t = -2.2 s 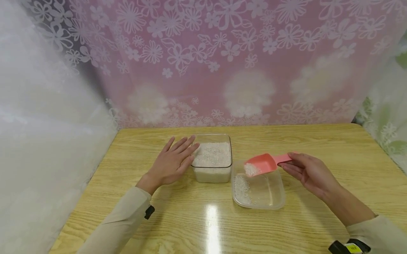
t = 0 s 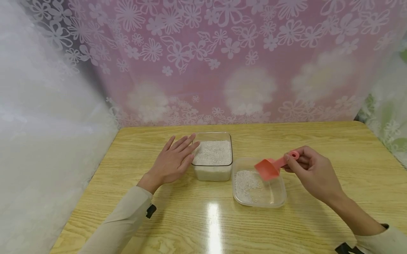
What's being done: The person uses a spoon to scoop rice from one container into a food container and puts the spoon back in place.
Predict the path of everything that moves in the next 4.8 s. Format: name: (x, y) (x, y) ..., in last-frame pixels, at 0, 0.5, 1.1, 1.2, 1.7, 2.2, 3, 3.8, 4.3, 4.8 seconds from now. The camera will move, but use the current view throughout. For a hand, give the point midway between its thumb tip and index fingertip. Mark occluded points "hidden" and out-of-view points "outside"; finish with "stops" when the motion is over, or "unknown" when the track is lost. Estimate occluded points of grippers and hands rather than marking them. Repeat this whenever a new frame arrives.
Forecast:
pink plastic scoop: (272, 168) (276, 157) (261, 137) (255, 136) (233, 139) (223, 145) (218, 151) (219, 151) (224, 149) (227, 144)
right hand: (289, 159) (303, 146) (289, 125) (282, 124) (254, 125) (239, 132) (237, 139) (239, 140) (246, 137) (249, 135)

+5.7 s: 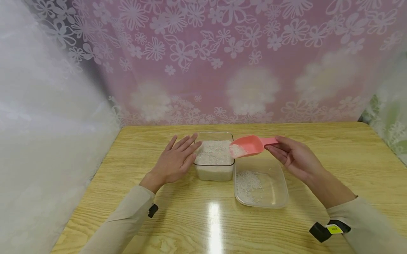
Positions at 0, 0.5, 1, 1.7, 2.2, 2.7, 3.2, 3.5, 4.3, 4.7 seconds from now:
pink plastic scoop: (254, 145) (270, 157) (275, 170) (275, 175) (275, 177) (275, 177) (278, 174) (281, 172) (277, 150) (256, 136)
right hand: (279, 138) (295, 149) (301, 160) (301, 164) (300, 164) (297, 162) (300, 159) (301, 157) (303, 135) (281, 123)

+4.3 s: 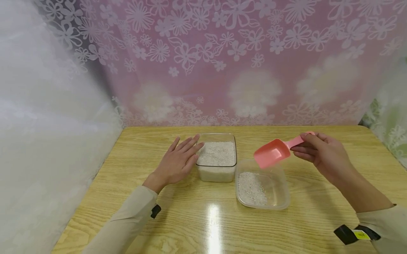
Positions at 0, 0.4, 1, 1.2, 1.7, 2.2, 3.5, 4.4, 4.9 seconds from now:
pink plastic scoop: (279, 151) (258, 137) (233, 138) (230, 139) (225, 146) (223, 149) (229, 144) (249, 144) (273, 154)
right hand: (304, 137) (283, 125) (254, 125) (250, 126) (241, 134) (239, 136) (252, 133) (273, 135) (298, 146)

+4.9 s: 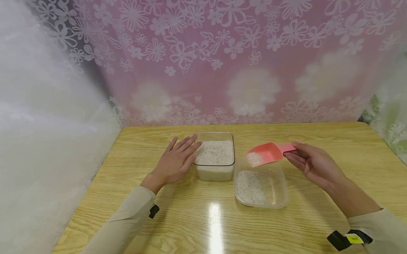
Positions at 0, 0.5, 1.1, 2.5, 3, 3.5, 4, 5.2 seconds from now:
pink plastic scoop: (271, 152) (286, 161) (291, 162) (293, 161) (293, 161) (293, 160) (293, 160) (276, 135)
right hand: (296, 145) (312, 154) (319, 156) (322, 153) (322, 153) (323, 152) (319, 150) (304, 124)

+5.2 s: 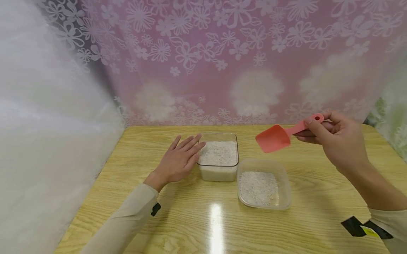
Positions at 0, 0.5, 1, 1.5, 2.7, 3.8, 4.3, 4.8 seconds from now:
pink plastic scoop: (281, 136) (244, 133) (234, 136) (228, 148) (230, 146) (243, 136) (269, 144) (290, 161)
right hand: (309, 125) (264, 120) (243, 127) (242, 134) (251, 135) (266, 126) (293, 135) (315, 152)

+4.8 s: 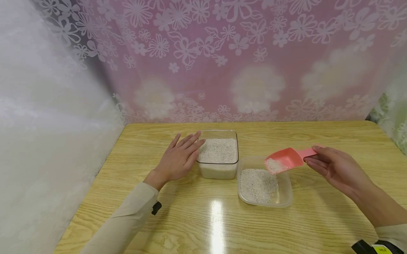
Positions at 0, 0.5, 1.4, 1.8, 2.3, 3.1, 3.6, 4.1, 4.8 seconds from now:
pink plastic scoop: (291, 159) (295, 170) (296, 175) (297, 175) (297, 175) (295, 168) (296, 166) (294, 150) (251, 136)
right hand: (317, 150) (320, 157) (321, 158) (320, 158) (319, 157) (316, 150) (318, 149) (322, 136) (275, 120)

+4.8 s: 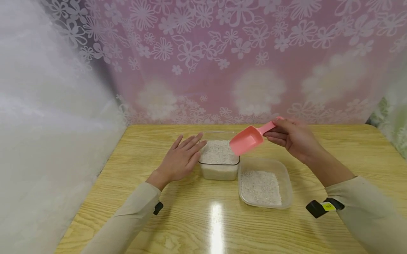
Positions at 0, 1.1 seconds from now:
pink plastic scoop: (252, 138) (225, 148)
right hand: (276, 123) (244, 134)

